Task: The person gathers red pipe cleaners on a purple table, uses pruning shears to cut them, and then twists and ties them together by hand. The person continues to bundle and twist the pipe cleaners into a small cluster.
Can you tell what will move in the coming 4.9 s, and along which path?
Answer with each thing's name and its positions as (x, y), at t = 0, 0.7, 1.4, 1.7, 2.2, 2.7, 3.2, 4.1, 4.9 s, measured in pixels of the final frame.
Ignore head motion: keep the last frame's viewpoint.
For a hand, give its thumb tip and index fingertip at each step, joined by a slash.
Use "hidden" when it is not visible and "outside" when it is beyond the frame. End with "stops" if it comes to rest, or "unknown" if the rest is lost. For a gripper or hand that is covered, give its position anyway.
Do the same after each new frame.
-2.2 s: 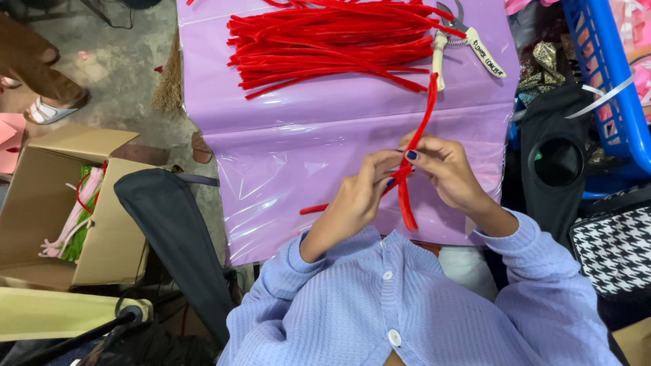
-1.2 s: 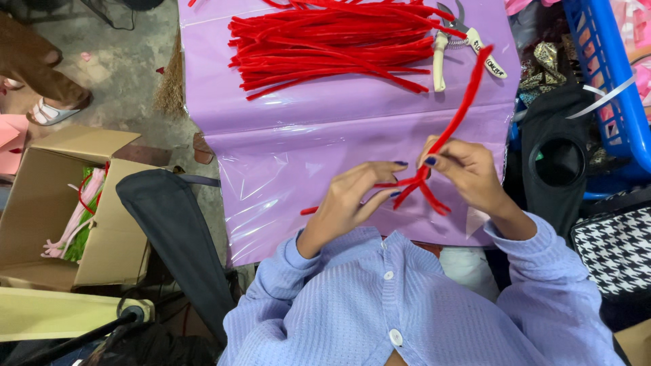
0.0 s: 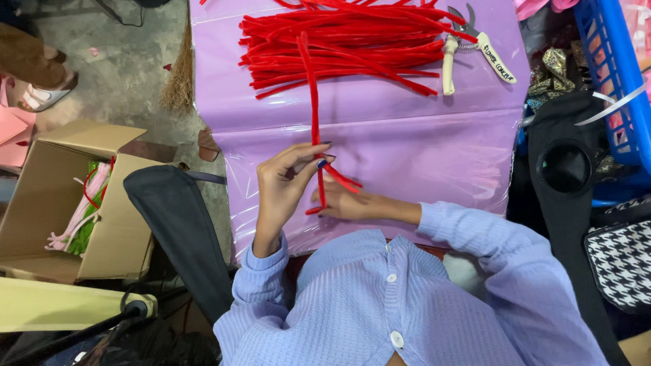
twisted red pipe cleaner bundle: (318, 158) (341, 159) (376, 161) (396, 161) (418, 162) (411, 163) (401, 161) (395, 162) (386, 161)
short red pipe cleaner piece: (319, 209) (404, 174) (443, 161) (459, 162) (446, 171) (423, 161) (401, 167) hidden hidden
left hand: (322, 161)/(326, 147) (347, 169)/(350, 156) (375, 168)/(388, 162) (393, 167)/(411, 157) (418, 173)/(431, 156) (413, 177)/(413, 148) (406, 175)/(399, 141) (387, 171)/(382, 134) (390, 163)/(383, 136)
right hand: (315, 214)/(310, 202) (411, 177)/(406, 166) (454, 171)/(448, 163) (462, 174)/(452, 167) (432, 170)/(432, 165) (430, 167)/(417, 162) (424, 164)/(418, 166) (437, 209)/(430, 185) (425, 193)/(422, 169)

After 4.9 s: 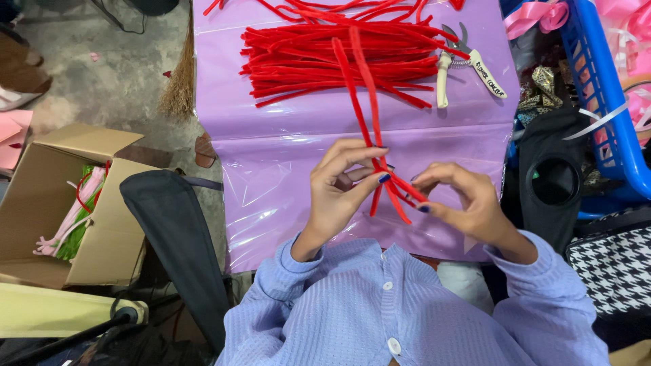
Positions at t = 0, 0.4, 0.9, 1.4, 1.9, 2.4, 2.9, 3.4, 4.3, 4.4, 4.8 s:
twisted red pipe cleaner bundle: (384, 172) (400, 180) (394, 182) (393, 181) (394, 178) (395, 174) (396, 173) (396, 174) (396, 181) (394, 185) (387, 188)
left hand: (387, 174)/(380, 148) (401, 190)/(404, 167) (396, 185)/(397, 156) (394, 186)/(394, 156) (396, 183)/(391, 151) (396, 176)/(386, 149) (396, 174)/(383, 147) (392, 171)/(387, 151) (404, 188)/(408, 177) (399, 189)/(407, 185) (391, 187)/(394, 187)
right hand: (421, 204)/(418, 180) (412, 205)/(407, 199) (403, 194)/(405, 191) (401, 197)/(399, 192) (399, 198)/(399, 179) (393, 187)/(404, 205) (388, 182)/(384, 192) (387, 178)/(389, 201) (392, 190)/(392, 211) (385, 194)/(392, 208) (416, 180)/(403, 193)

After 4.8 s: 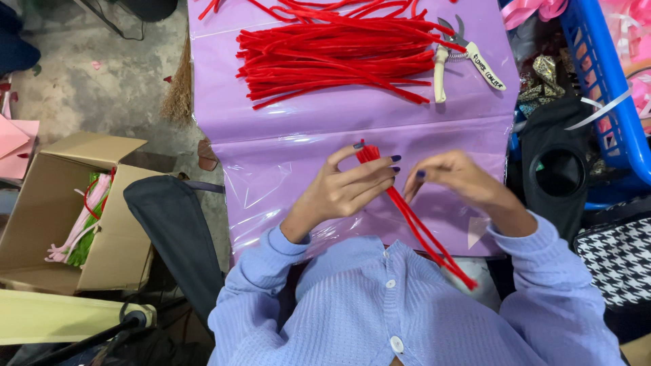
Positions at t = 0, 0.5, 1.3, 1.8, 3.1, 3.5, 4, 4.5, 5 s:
twisted red pipe cleaner bundle: (386, 185) (389, 183) (410, 186) (402, 190) (397, 186) (391, 183) (385, 185) stops
left hand: (389, 184)/(392, 184) (389, 173)/(393, 174) (411, 196)/(418, 205) (401, 193)/(405, 199) (387, 195)/(398, 200) (384, 186)/(395, 185) (382, 185)/(387, 181) stops
right hand: (415, 177)/(402, 189) (392, 187)/(388, 190) (417, 184)/(414, 178) (410, 183)/(404, 184) (404, 184)/(405, 176) (396, 195)/(400, 191) (394, 196)/(398, 207) (389, 207)/(389, 196) (384, 200)/(391, 213)

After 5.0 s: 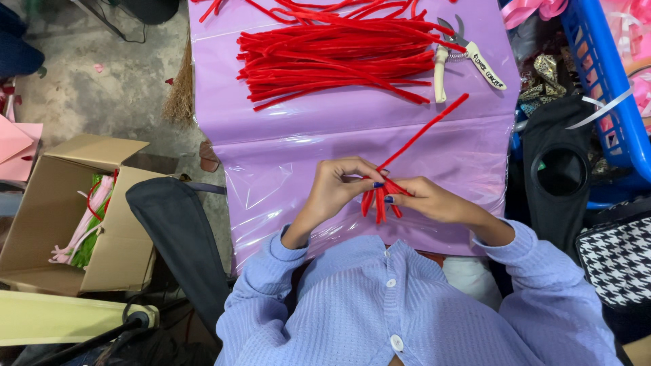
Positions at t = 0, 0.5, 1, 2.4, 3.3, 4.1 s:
twisted red pipe cleaner bundle: (382, 185) (389, 189) (392, 185) (389, 196) (380, 196) (379, 204)
left hand: (381, 184)/(383, 177) (389, 185)/(390, 173) (388, 178)/(393, 169) (394, 203)/(407, 192) (385, 196)/(391, 183) (387, 204)/(395, 196)
right hand: (384, 198)/(391, 211) (379, 201)/(386, 222) (382, 198)/(389, 215) (388, 210)/(395, 224) (374, 214)/(392, 228) (420, 161)/(407, 161)

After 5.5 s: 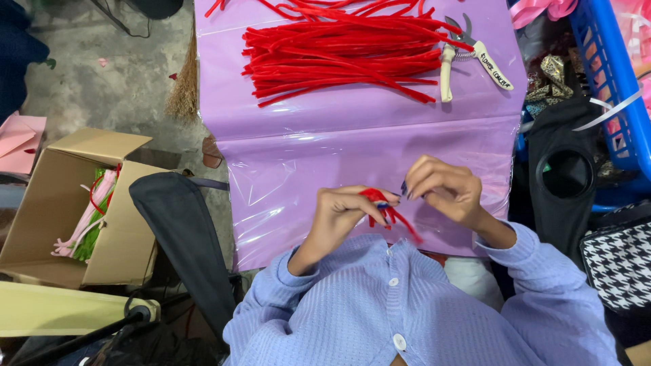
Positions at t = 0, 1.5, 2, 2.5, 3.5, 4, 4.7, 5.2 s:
twisted red pipe cleaner bundle: (378, 202) (401, 206) (412, 215) (417, 221) (419, 221) (419, 222) (418, 218) (408, 210)
left hand: (389, 207)/(389, 224) (408, 210)/(425, 231) (418, 227)/(424, 252) (424, 237)/(424, 269) (428, 236)/(400, 267) (433, 235)/(407, 269) (423, 232)/(405, 260) (412, 219)/(419, 245)
right hand: (416, 195)/(411, 200) (402, 195)/(402, 191) (427, 212)/(403, 204) (430, 222)/(413, 215) (429, 212)/(419, 216) (428, 212)/(421, 217) (424, 203)/(417, 213) (411, 210)/(410, 198)

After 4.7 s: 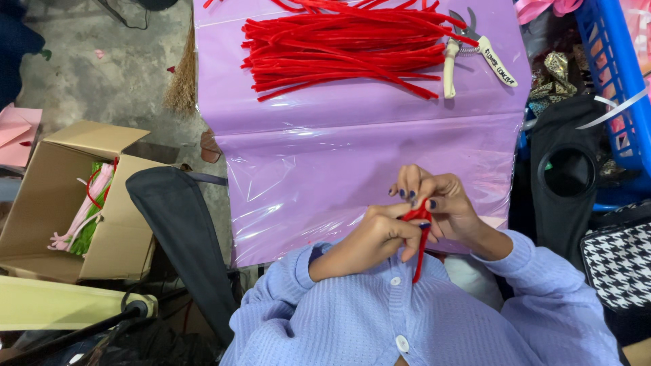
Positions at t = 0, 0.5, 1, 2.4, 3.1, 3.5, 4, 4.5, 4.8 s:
twisted red pipe cleaner bundle: (419, 217) (409, 208) (413, 215) (395, 179) (390, 187) stops
left hand: (424, 231)/(406, 259) (413, 217)/(419, 244) (419, 219)/(437, 243) (394, 184)/(414, 163) (391, 191)/(410, 170) (390, 191)/(411, 173) (386, 191)/(411, 167) (385, 194)/(412, 170) (388, 189)/(415, 166)
right hand: (425, 201)/(418, 211) (412, 208)/(411, 196) (416, 209)/(415, 204) (390, 192)/(392, 182) (394, 193)/(390, 205) (386, 199)/(386, 209) (377, 203)/(369, 210) (380, 204)/(378, 206) (380, 204)/(378, 205)

